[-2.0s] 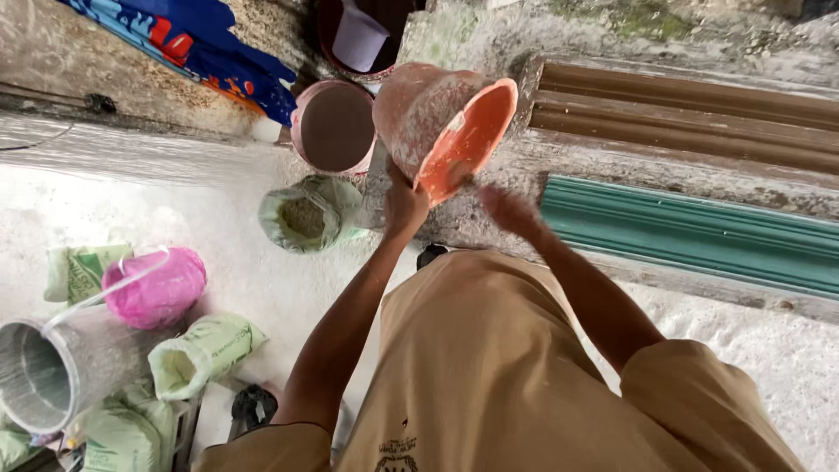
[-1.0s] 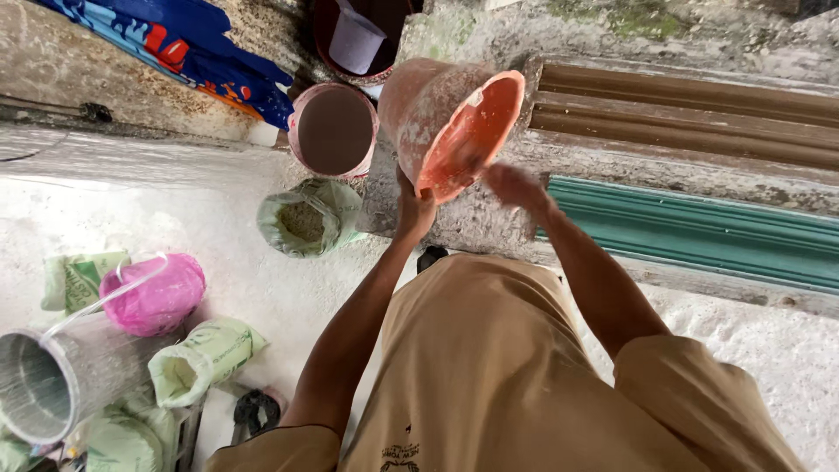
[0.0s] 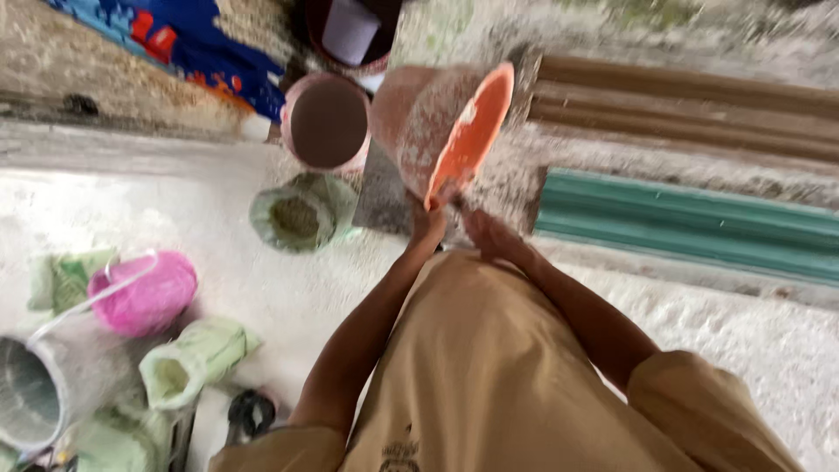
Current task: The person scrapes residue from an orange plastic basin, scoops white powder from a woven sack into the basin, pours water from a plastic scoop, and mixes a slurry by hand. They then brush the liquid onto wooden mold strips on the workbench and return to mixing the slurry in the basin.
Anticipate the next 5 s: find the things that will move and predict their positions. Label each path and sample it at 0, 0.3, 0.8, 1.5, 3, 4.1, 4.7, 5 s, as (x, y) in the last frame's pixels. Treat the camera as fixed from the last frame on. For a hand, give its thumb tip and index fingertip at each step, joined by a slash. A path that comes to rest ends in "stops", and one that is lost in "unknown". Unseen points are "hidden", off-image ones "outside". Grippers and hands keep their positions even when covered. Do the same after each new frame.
orange plastic basin: (440, 131) (438, 138) (437, 131) (442, 127) (453, 122) (448, 110) (476, 156) (480, 148)
metal putty scraper: (456, 201) (491, 140) (449, 174) (467, 124) hidden (427, 134) (447, 155) (456, 164)
left hand: (440, 191)/(411, 165) (416, 194)/(374, 154) (412, 186)/(373, 145) (414, 163)/(376, 112) (434, 149)/(417, 90) (392, 126)/(373, 106) (414, 162)/(404, 160) (431, 169)/(421, 163)
right hand: (470, 204)/(473, 193) (483, 160)/(491, 149) (461, 180)/(460, 158) (461, 139)/(439, 114) (475, 142)/(466, 95) (449, 149)/(444, 132) (454, 140)/(447, 118) (465, 172)/(462, 162)

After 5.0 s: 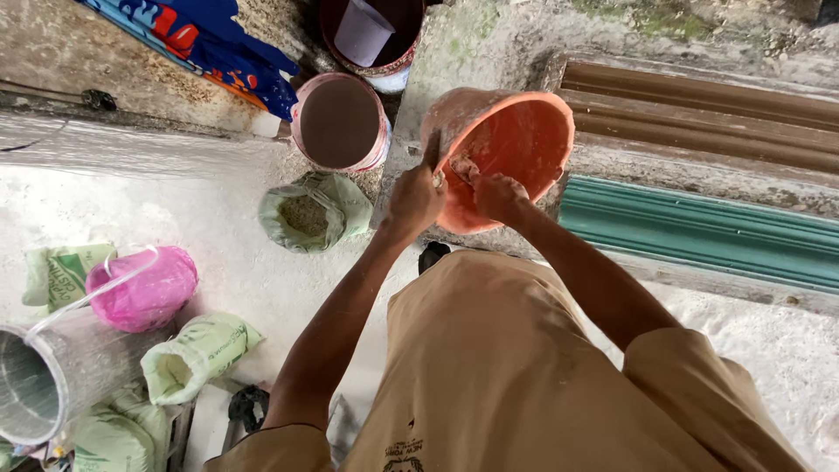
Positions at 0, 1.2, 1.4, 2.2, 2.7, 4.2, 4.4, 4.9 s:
orange plastic basin: (497, 157) (384, 113) (394, 136) (438, 124) (424, 129) (471, 156) (461, 165) (466, 154)
metal putty scraper: (467, 172) (474, 209) (478, 211) outside outside stops
paintbrush with red-tipped handle: hidden hidden hidden outside outside (439, 189) (464, 175) (428, 169)
left hand: (447, 177)/(436, 171) (374, 185)/(362, 171) (384, 194)/(379, 175) (395, 175)/(406, 172) (398, 184)/(391, 169) (418, 179)/(408, 183) (405, 193)/(409, 143) (405, 159)/(408, 120)
right hand: (478, 181)/(474, 170) (480, 231)/(488, 243) (488, 235)/(491, 242) outside outside (447, 201)/(444, 194) (457, 159)/(461, 150) (420, 172)/(421, 159)

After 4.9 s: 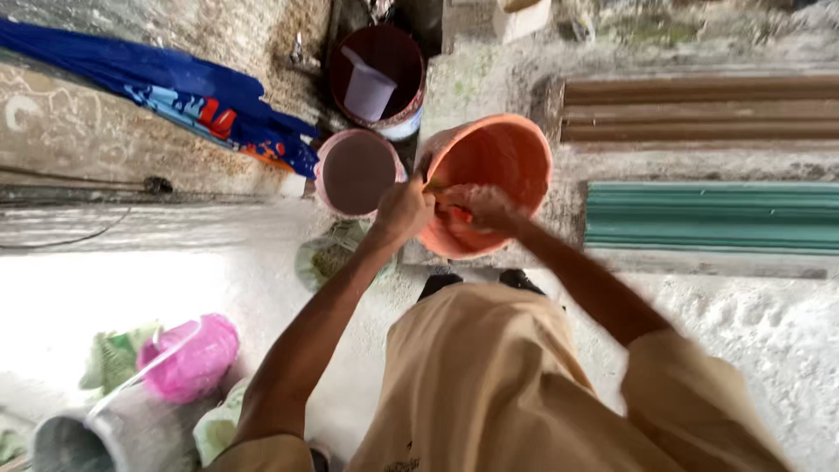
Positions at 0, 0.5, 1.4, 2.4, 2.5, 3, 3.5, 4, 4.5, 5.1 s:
orange plastic basin: (484, 182) (492, 180) (465, 196) (463, 200) (458, 190) (455, 191) (453, 206) (456, 187) (444, 194) (453, 196)
paintbrush with red-tipped handle: (451, 202) (461, 194) (517, 220) (506, 224) (527, 190) (458, 217) (504, 190) (502, 205) (454, 212) (498, 201)
left hand: (427, 196)/(425, 161) (442, 200)/(442, 154) (436, 252)/(418, 222) (433, 246)/(405, 228) (430, 233)/(396, 216) (438, 234)/(430, 227) (446, 265)/(410, 250) (430, 225)/(393, 210) (437, 251)/(397, 229) (441, 247)/(405, 233)
right hand: (443, 206)/(441, 195) (439, 187)/(443, 179) (509, 208)/(508, 212) (510, 213)/(507, 226) (517, 195)/(515, 199) (467, 218)/(463, 214) (483, 206)/(481, 200) (498, 204)/(495, 202) (461, 216)/(455, 212) (485, 196)/(483, 190)

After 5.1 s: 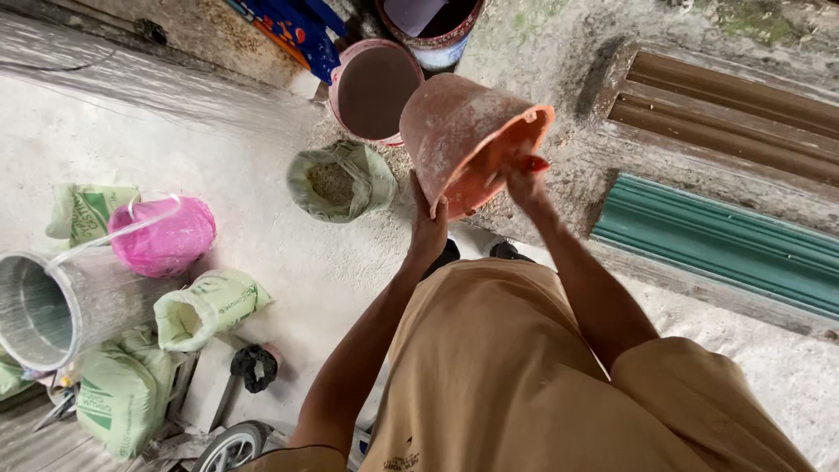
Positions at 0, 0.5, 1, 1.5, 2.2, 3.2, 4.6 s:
orange plastic basin: (472, 143) (502, 121) (491, 132) (490, 142) (488, 127) (483, 124) (476, 140)
paintbrush with red-tipped handle: (516, 163) (523, 157) (504, 143) (533, 170) (528, 147) (498, 195) (489, 192)
left hand: (444, 194)/(411, 168) (434, 163)/(417, 140) (456, 182)/(431, 151) (450, 197)/(426, 167) (459, 184)/(418, 141) (447, 179)/(414, 147) (441, 190)/(411, 161)
right hand: (504, 154)/(504, 147) (515, 167)/(517, 161) (480, 134)/(484, 139) (517, 160)/(517, 148) (517, 155)/(513, 148) (505, 198)/(500, 191) (492, 187)/(483, 180)

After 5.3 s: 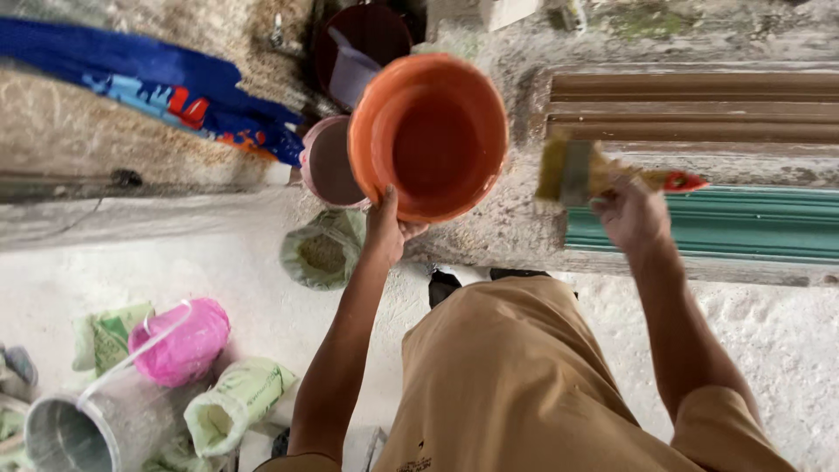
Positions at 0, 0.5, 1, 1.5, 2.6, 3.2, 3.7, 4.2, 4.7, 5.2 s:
orange plastic basin: (427, 138) (409, 175) (417, 198) (409, 216) (334, 275) (344, 222) (354, 204) (348, 173) (341, 170) (350, 198)
paintbrush with red-tipped handle: (606, 176) outside hidden hidden hidden hidden hidden hidden hidden hidden
purple plastic water scoop: (351, 75) (351, 75) (351, 75) (351, 75) (370, 97) (390, 40) (375, 75) (351, 79) (351, 105) (343, 182)
left hand: (391, 189)/(401, 189) (366, 179)/(331, 164) (359, 202)/(365, 212) (360, 253)/(363, 235) (318, 313)/(326, 304) (325, 258)/(331, 252) (340, 241)/(343, 235) (340, 205)/(336, 196) (344, 203)/(338, 190) (348, 234)/(345, 222)
right hand: (609, 174)/(607, 173) outside outside (478, 166)/(469, 160) (369, 69)/(370, 62) (407, 61)/(411, 53) (378, 87)/(395, 99) (352, 91)/(381, 99) (364, 137)/(384, 132) (369, 202)/(367, 185)

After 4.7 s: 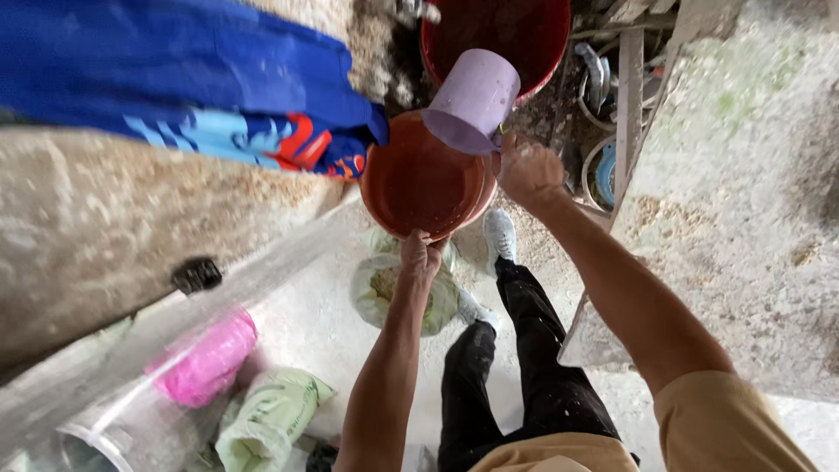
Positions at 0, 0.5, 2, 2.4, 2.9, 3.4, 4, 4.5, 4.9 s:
orange plastic basin: (425, 177) (430, 212) (434, 229) (438, 212) (441, 209) (439, 219) (435, 234) (433, 237) (428, 311)
purple plastic water scoop: (473, 101) (442, 203) (485, 69) (471, 152) (478, 168) (494, 162) (510, 63) (523, 67) (523, 67)
left hand: (431, 224)/(416, 200) (431, 262)/(419, 240) (431, 273)/(425, 253) (437, 259)/(423, 233) (439, 260)/(422, 236) (438, 270)/(424, 248) (431, 279)/(423, 258) (418, 271)/(416, 273) (395, 342)/(394, 340)
right hand: (485, 148)/(508, 140) (473, 231)/(472, 208) (503, 93)/(508, 114) (509, 182)/(531, 181) (496, 212)/(514, 205) (501, 210)/(512, 206) (465, 88)/(479, 78) (429, 187)/(444, 176) (438, 264)/(452, 259)

